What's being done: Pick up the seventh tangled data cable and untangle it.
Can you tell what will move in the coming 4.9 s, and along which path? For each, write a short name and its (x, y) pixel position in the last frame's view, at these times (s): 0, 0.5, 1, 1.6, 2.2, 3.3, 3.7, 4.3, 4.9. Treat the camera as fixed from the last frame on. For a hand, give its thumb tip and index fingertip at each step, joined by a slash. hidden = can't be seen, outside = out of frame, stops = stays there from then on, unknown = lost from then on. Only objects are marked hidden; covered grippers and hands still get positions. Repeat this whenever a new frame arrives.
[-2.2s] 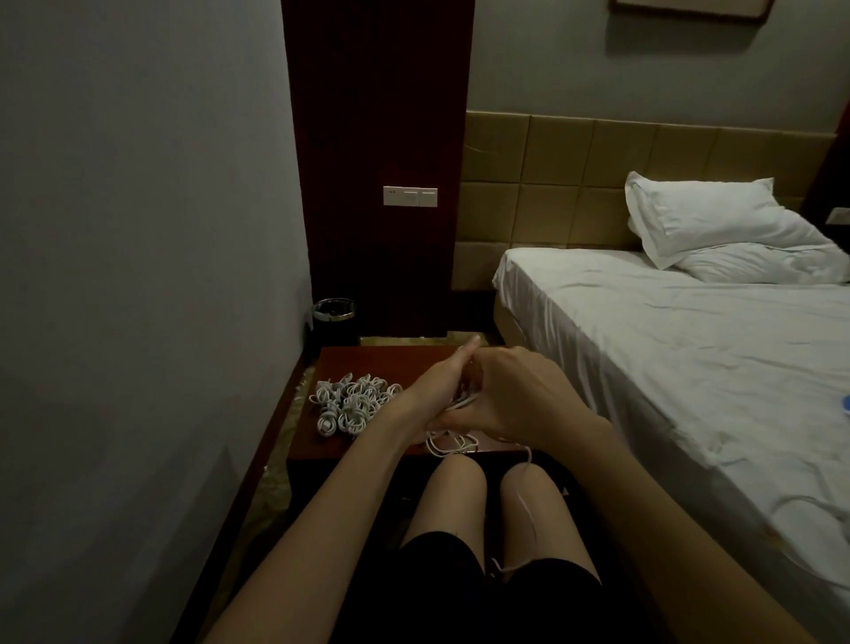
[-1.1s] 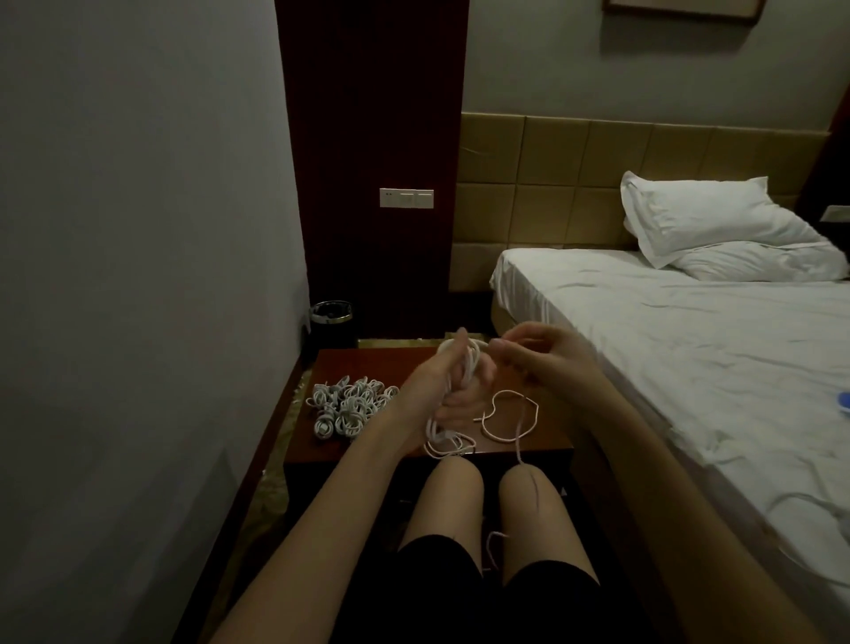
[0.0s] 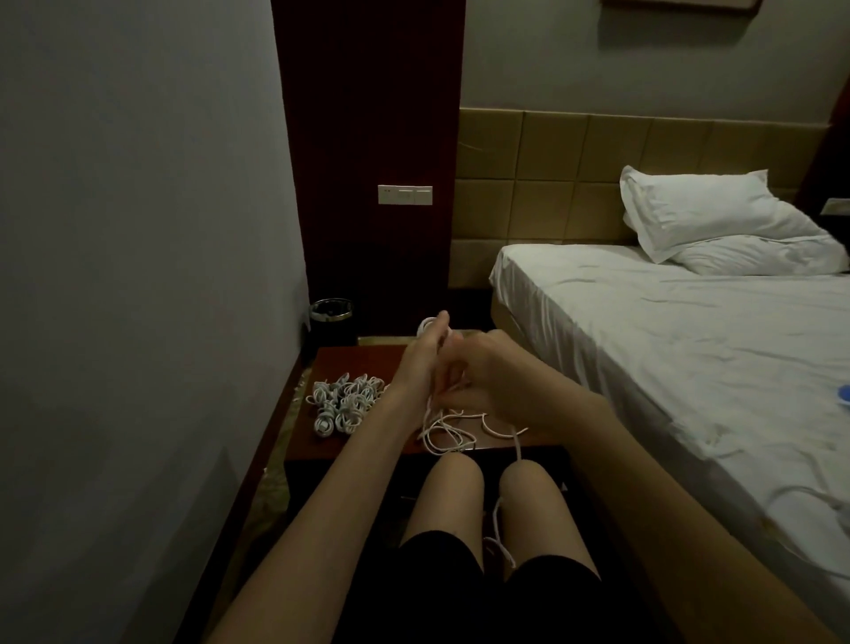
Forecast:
white data cable: (433, 372) (448, 392) (444, 362) (434, 366) (443, 376) (449, 413) (478, 384) (472, 335) (477, 347)
left hand: (447, 312)/(460, 345) (483, 331)/(476, 396) (446, 313)/(490, 346) (411, 311)/(439, 340) (462, 331)/(469, 359) (497, 442)/(471, 411) (483, 360)/(489, 392) (466, 299)/(459, 347) (466, 315)/(467, 347)
right hand: (429, 399)/(429, 384) (474, 363)/(471, 357) (499, 325)/(492, 324) (450, 379)/(440, 382) (431, 406)/(427, 402) (471, 407)/(450, 378) (487, 365)/(481, 353) (468, 354)/(466, 387) (475, 350)/(473, 362)

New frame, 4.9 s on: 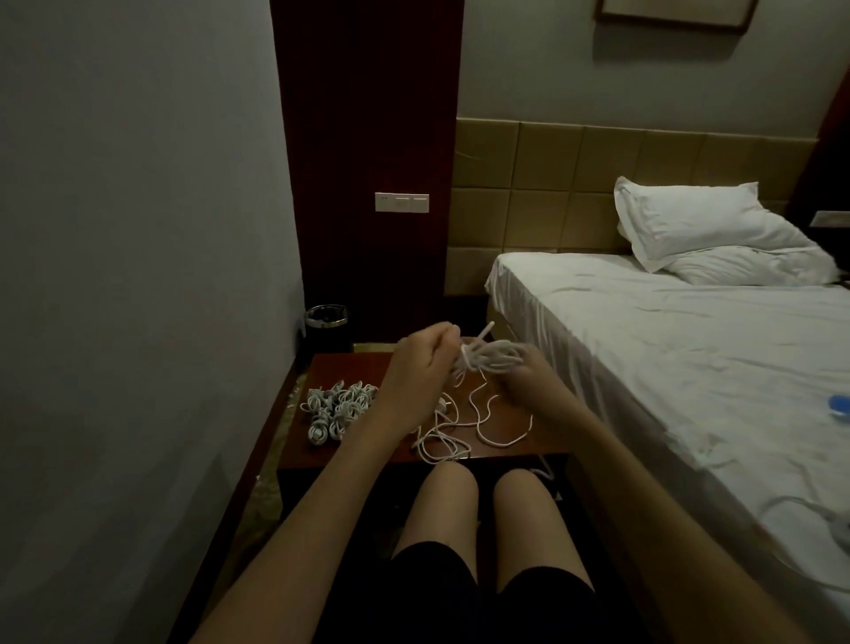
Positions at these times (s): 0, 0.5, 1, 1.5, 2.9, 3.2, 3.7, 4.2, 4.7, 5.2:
white data cable: (471, 357) (487, 396) (484, 357) (492, 378) (491, 378) (493, 389) (499, 413) (504, 434) (494, 418) (491, 401)
left hand: (461, 326)/(462, 357) (484, 353)/(471, 392) (473, 340)/(474, 363) (518, 384)/(508, 386) (482, 360)/(511, 352) (493, 365)/(513, 355) (493, 389)/(507, 382) (501, 410)/(509, 396) (486, 391)/(484, 394) (481, 402)/(472, 386)
right hand: (470, 359)/(468, 372) (481, 314)/(494, 346) (467, 373)/(475, 395) (484, 365)/(491, 371) (497, 373)/(513, 409) (497, 364)/(504, 397) (499, 393)/(484, 407) (498, 417)/(481, 423) (499, 401)/(466, 389) (494, 386)/(487, 378)

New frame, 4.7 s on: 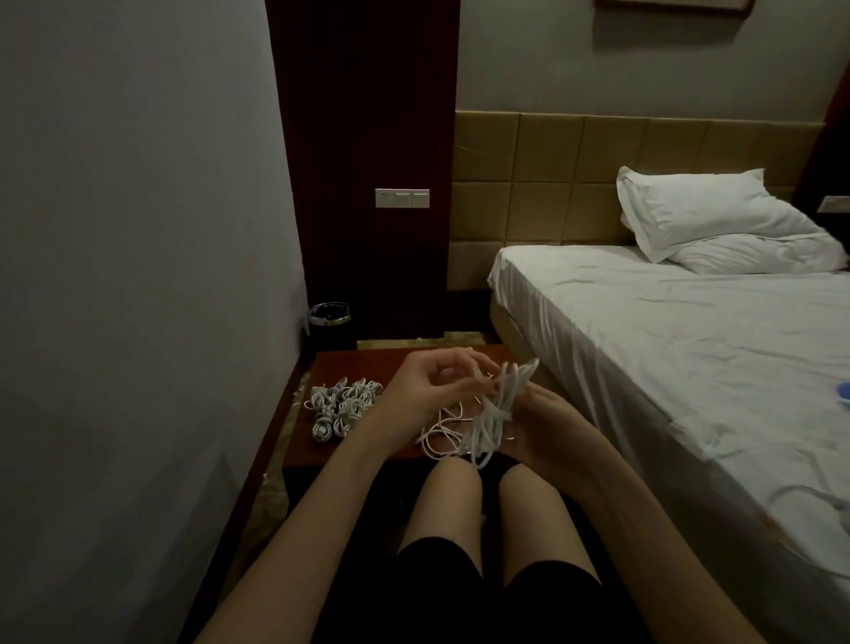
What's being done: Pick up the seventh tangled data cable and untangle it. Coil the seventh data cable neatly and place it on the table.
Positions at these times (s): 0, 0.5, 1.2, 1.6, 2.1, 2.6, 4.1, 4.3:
white data cable: (495, 412) (493, 394) (429, 396) (384, 387) (398, 391) stops
off-white data cable: (445, 428) (445, 428) (445, 428) (445, 428) (445, 428) (430, 311) (467, 183) (474, 194)
left hand: (487, 385)/(485, 388) (482, 396)/(473, 380) (427, 408)/(420, 394) (386, 397)/(377, 392) (369, 399)/(364, 390) (436, 420)/(433, 410) (410, 298)/(426, 311) (456, 409)/(456, 399)
right hand: (500, 394)/(466, 383) (495, 379)/(488, 372) (428, 404)/(435, 392) (391, 405)/(398, 399) (438, 370)/(434, 366) (441, 371)/(438, 370) (481, 293)/(467, 298) (486, 273)/(472, 275)

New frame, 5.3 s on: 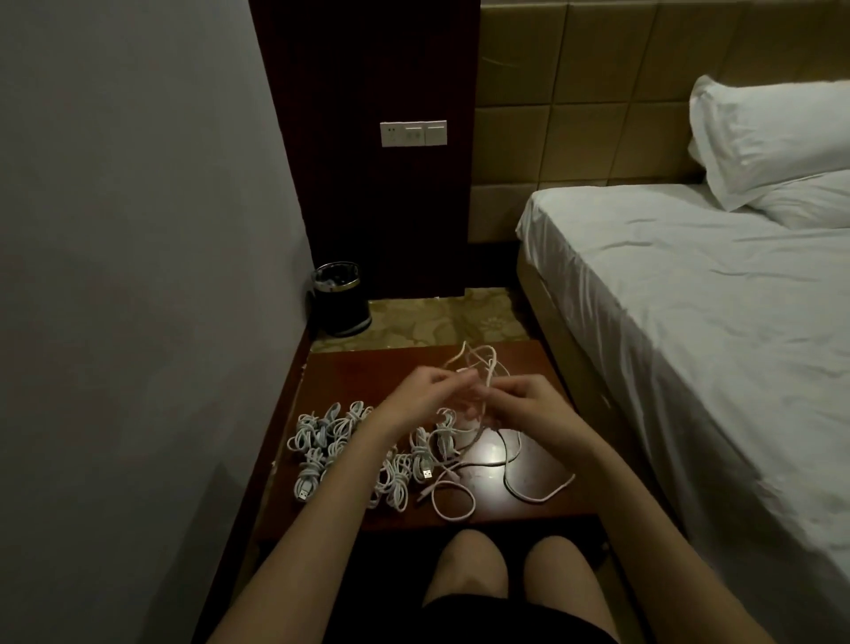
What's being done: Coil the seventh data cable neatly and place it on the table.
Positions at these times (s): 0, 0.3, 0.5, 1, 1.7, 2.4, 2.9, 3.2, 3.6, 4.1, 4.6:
off-white data cable: (483, 396) (496, 405) (490, 407) (475, 383) (448, 391) (488, 407) (455, 380) (436, 396) (472, 394) (474, 376) (433, 382)
left hand: (473, 368)/(484, 389) (498, 424)/(505, 421) (492, 406)/(503, 416) (452, 355)/(474, 360) (397, 320)/(422, 329) (498, 366)/(504, 408) (436, 332)/(476, 342) (394, 317)/(419, 335) (478, 334)/(502, 390) (483, 338)/(489, 382) (397, 319)/(426, 338)
right hand: (474, 392)/(465, 405) (483, 373)/(481, 388) (511, 358)/(503, 363) (505, 370)/(493, 367) (474, 398)/(468, 402) (480, 384)/(483, 387) (477, 379)/(474, 381) (472, 413)/(467, 408) (460, 399)/(470, 374) (500, 356)/(493, 357) (451, 397)/(441, 385)

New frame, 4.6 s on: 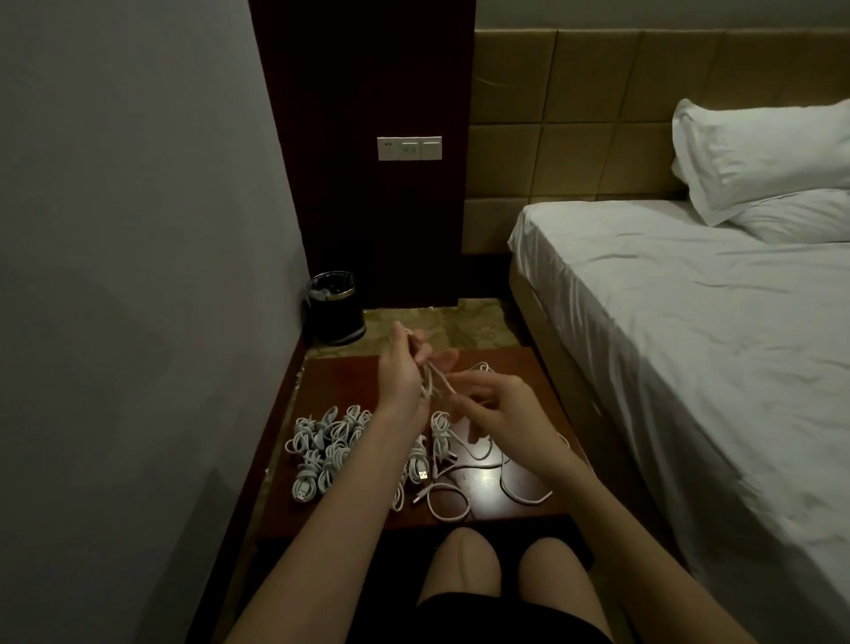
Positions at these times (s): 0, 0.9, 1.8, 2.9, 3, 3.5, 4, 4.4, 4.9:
off-white data cable: (434, 376) (475, 382) (458, 371) (456, 366) (456, 350) (487, 369) (476, 374) (480, 360) (469, 390)
left hand: (398, 322)/(425, 339) (495, 363)/(490, 404) (454, 329)/(470, 356) (440, 320)/(427, 371) (436, 306)/(434, 359) (468, 319)/(470, 367) (473, 331)/(468, 371) (454, 310)/(461, 362) (484, 365)/(467, 398)
right hand: (448, 395)/(439, 384) (488, 370)/(485, 367) (441, 393)/(444, 390) (536, 361)/(525, 367) (503, 382)/(494, 400) (504, 324)/(499, 346) (465, 386)/(472, 414) (481, 369)/(478, 395) (472, 427)/(459, 418)

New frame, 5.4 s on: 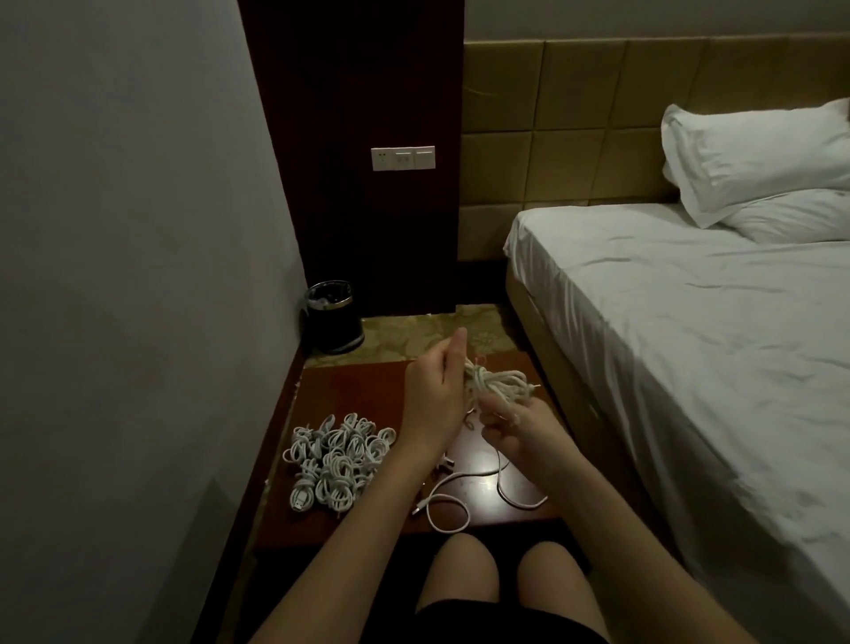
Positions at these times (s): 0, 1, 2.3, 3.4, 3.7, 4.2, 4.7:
off-white data cable: (489, 382) (498, 365) (495, 391) (469, 415) (435, 436) (393, 457) (395, 452)
left hand: (468, 329)/(468, 377) (482, 358)/(484, 363) (494, 393)/(499, 384) (454, 408)/(462, 399) (423, 417)/(418, 406) (384, 439)/(379, 420) (383, 436)/(370, 419)
right hand: (474, 394)/(475, 391) (478, 387)/(481, 416) (490, 395)/(500, 430) (493, 427)/(500, 406) (443, 462)/(450, 457) (397, 476)/(400, 460) (451, 499)/(450, 489)

